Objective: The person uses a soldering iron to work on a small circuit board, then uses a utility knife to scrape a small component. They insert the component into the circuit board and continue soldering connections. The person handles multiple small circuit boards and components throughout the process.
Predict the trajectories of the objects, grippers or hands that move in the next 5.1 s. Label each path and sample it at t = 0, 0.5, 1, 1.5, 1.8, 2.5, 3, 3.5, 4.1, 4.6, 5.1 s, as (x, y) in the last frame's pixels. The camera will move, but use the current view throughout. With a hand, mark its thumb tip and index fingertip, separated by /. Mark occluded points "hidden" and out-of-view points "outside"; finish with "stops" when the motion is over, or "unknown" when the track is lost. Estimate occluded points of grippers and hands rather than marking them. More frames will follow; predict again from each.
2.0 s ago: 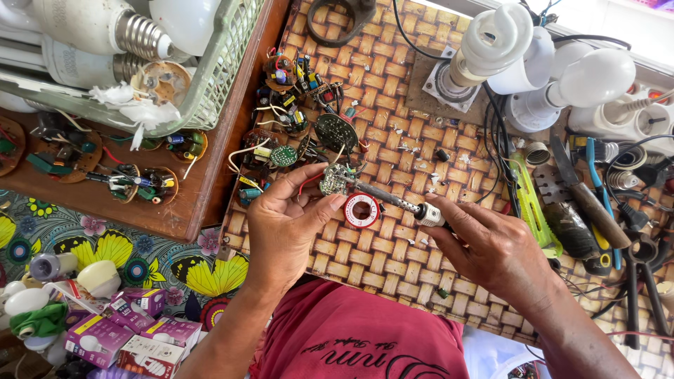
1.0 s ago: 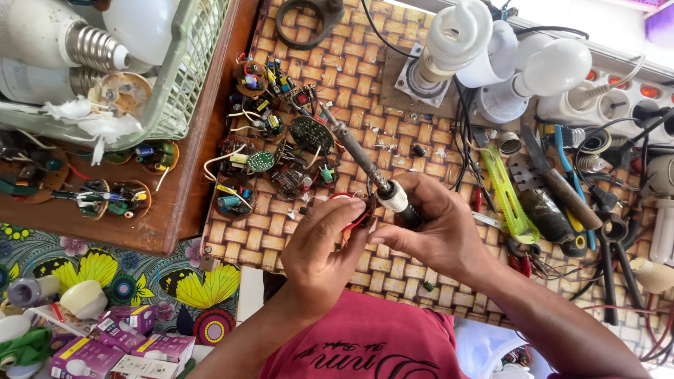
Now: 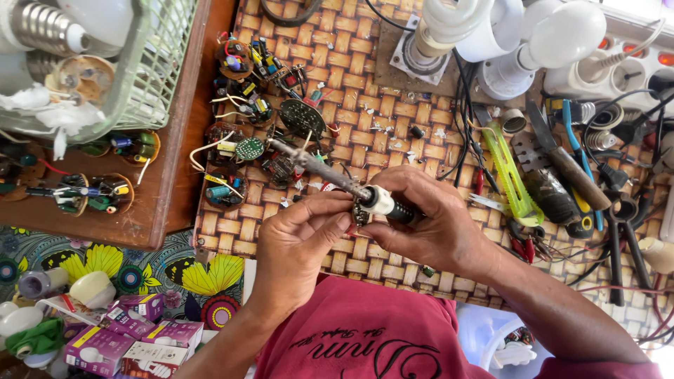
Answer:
soldering iron: (379, 201) (376, 203) (374, 208) (399, 190) (392, 195) (391, 199) (387, 201) (384, 204) (382, 203) (386, 206) (383, 209)
small round circuit board with silver solder joints: (360, 214) (359, 217) (352, 220) (296, 186) (278, 178) (276, 180) (273, 180) (269, 181) (272, 177) (265, 180) (263, 180)
left hand: (350, 223)/(350, 204) (347, 225)/(349, 210) (344, 230)/(341, 213) (286, 202)/(280, 185) (266, 197)/(258, 182) (264, 196)/(258, 183) (260, 194)/(253, 184) (262, 199)/(254, 193) (263, 193)/(259, 186) (259, 197)/(248, 188) (256, 200)/(246, 189)
right hand: (363, 233)/(371, 191) (364, 235)/(370, 192) (363, 238)/(367, 194) (401, 212)/(399, 173) (389, 213)/(391, 179) (386, 215)/(387, 183) (384, 220)/(384, 187) (380, 224)/(383, 187) (377, 223)/(382, 185) (385, 226)/(385, 192) (381, 231)/(379, 194)

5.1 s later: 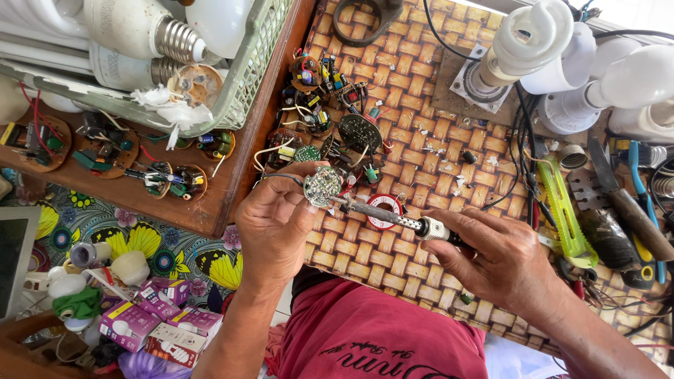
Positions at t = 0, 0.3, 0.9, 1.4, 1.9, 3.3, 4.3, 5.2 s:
soldering iron: (433, 228) (431, 227) (430, 223) (455, 194) (399, 77) (410, 93) stops
small round circuit board with silver solder joints: (322, 186) (323, 187) (324, 186) (325, 175) (338, 155) (361, 161) stops
knife with brown wooden handle: (618, 196) (618, 196) (618, 196) (618, 196) (618, 196) (642, 206) (520, 265) (509, 271)
tiny electronic component with wire leads: hidden hidden hidden hidden hidden (566, 229) (514, 265) hidden
left hand: (315, 205)/(307, 193) (318, 201)/(309, 198) (316, 201)/(308, 192) (314, 189)/(308, 179) (325, 168)/(322, 163) (565, 231)/(566, 214) (512, 263)/(517, 254) (495, 273)/(495, 256)
right hand: (428, 249)/(430, 213) (427, 247)/(429, 212) (423, 242)/(431, 207) (448, 215)/(455, 182) (397, 94)/(405, 74) (646, 216)/(660, 202) (529, 272)/(534, 242) (519, 276)/(522, 246)

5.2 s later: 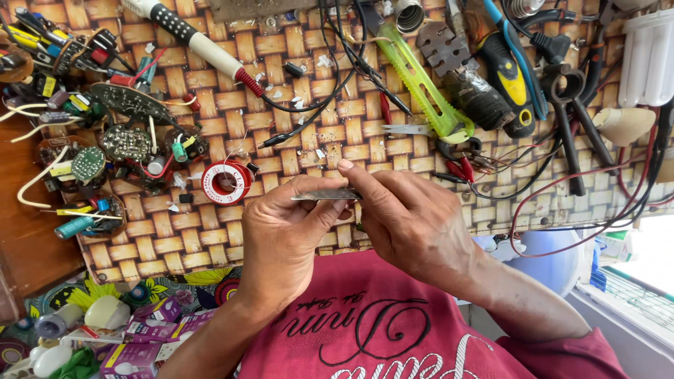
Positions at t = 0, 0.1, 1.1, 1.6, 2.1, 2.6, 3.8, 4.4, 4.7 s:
knife with brown wooden handle: (356, 194) (355, 194) (358, 199) (363, 200) (351, 190) (353, 172) (359, 188) (370, 187) (354, 190)
left hand: (345, 203)/(339, 184) (346, 203)/(338, 185) (342, 215)/(343, 199) (342, 208)/(340, 189) (336, 196)/(335, 183) (336, 201)/(331, 185) (334, 192)/(336, 175) (331, 195)/(336, 180) (340, 199)/(339, 178)
right hand: (368, 194)/(345, 166) (366, 195)/(343, 165) (365, 200)/(344, 180) (369, 199)/(347, 166) (361, 197)/(336, 160) (362, 177)/(340, 142) (363, 189)/(340, 156) (373, 190)/(349, 157) (357, 192)/(335, 155)

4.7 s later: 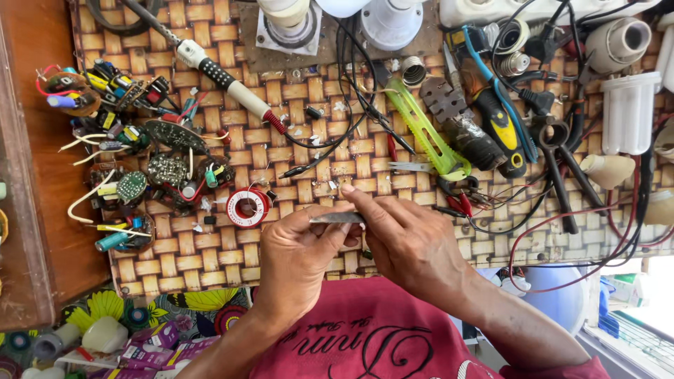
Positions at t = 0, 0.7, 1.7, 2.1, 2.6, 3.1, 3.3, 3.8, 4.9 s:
knife with brown wooden handle: (362, 218) (364, 213) (368, 211) (367, 210) (369, 212) (360, 217) (402, 175) (372, 214) (367, 224)
tiny electronic component with wire leads: hidden hidden (353, 210) (353, 210) (355, 212) (352, 220) (358, 243) (348, 214) hidden
left hand: (350, 226)/(349, 207) (343, 217)/(350, 207) (348, 219)/(347, 203) (348, 219)/(346, 205) (354, 219)/(355, 206) (346, 228)/(343, 214) (358, 250)/(357, 238) (341, 224)/(342, 210) (338, 224)/(341, 206)
right hand: (365, 220)/(348, 187) (369, 216)/(351, 183) (370, 225)/(355, 194) (367, 223)/(351, 193) (368, 225)/(351, 195) (363, 228)/(344, 198) (395, 187)/(383, 153) (367, 224)/(348, 198) (365, 229)/(349, 201)

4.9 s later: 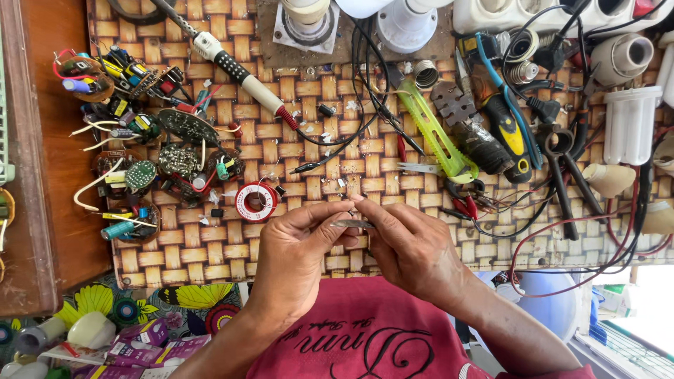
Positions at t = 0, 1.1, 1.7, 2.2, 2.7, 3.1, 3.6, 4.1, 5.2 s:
small round circuit board with green capacitor: (225, 165) (225, 165) (225, 165) (225, 165) (225, 165) (225, 165) (225, 165) (225, 165) (246, 185)
knife with brown wooden handle: (373, 224) (364, 218) (362, 222) (366, 218) (443, 143) stops
tiny electronic component with wire leads: hidden hidden hidden hidden (351, 212) (299, 215) (203, 193) (206, 166) (234, 171)
left hand: (346, 222)/(349, 205) (349, 227)/(353, 211) (352, 232)/(348, 213) (356, 232)/(355, 209) (347, 216)/(349, 207) (298, 216)/(306, 210) (194, 221)/(207, 211) (143, 203)/(140, 192) (203, 201)/(183, 182)
right hand: (372, 229)/(359, 200) (369, 219)/(351, 193) (372, 218)/(353, 192) (370, 220)/(355, 190) (373, 210)/(376, 191) (309, 248)/(293, 225) (212, 200)/(211, 196) (213, 168)/(214, 164) (240, 175)/(240, 172)

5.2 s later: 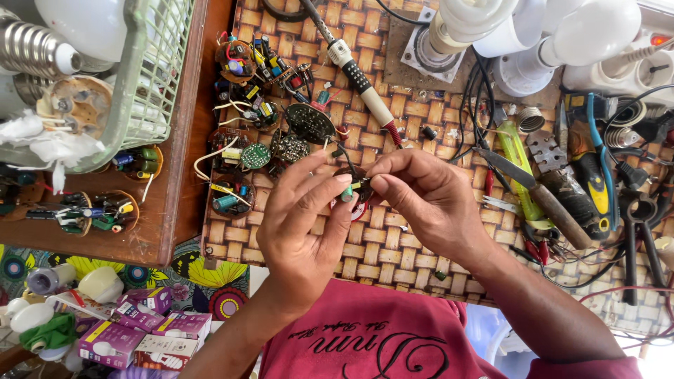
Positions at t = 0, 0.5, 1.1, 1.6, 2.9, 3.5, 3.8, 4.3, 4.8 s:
small round circuit board with green capacitor: (354, 188) (364, 193) (355, 188) (363, 212) (366, 216) (369, 222) stops
tiny electronic component with wire leads: (370, 177) (385, 175) (382, 189) (389, 187) (384, 213) (380, 212) (380, 211) (374, 206) (374, 208)
left hand: (350, 200)/(344, 180) (370, 214)/(341, 170) (346, 216)/(342, 167) (350, 213)/(370, 184) (344, 219)/(359, 204) (349, 224)/(357, 205) stops
right hand: (378, 182)/(372, 179) (394, 180)/(387, 178) (388, 192)/(382, 190) (426, 231)/(419, 219) (386, 227)/(394, 213) (393, 241)/(384, 218) (394, 240)/(384, 216) (382, 230)/(377, 212) (376, 225)/(378, 213)

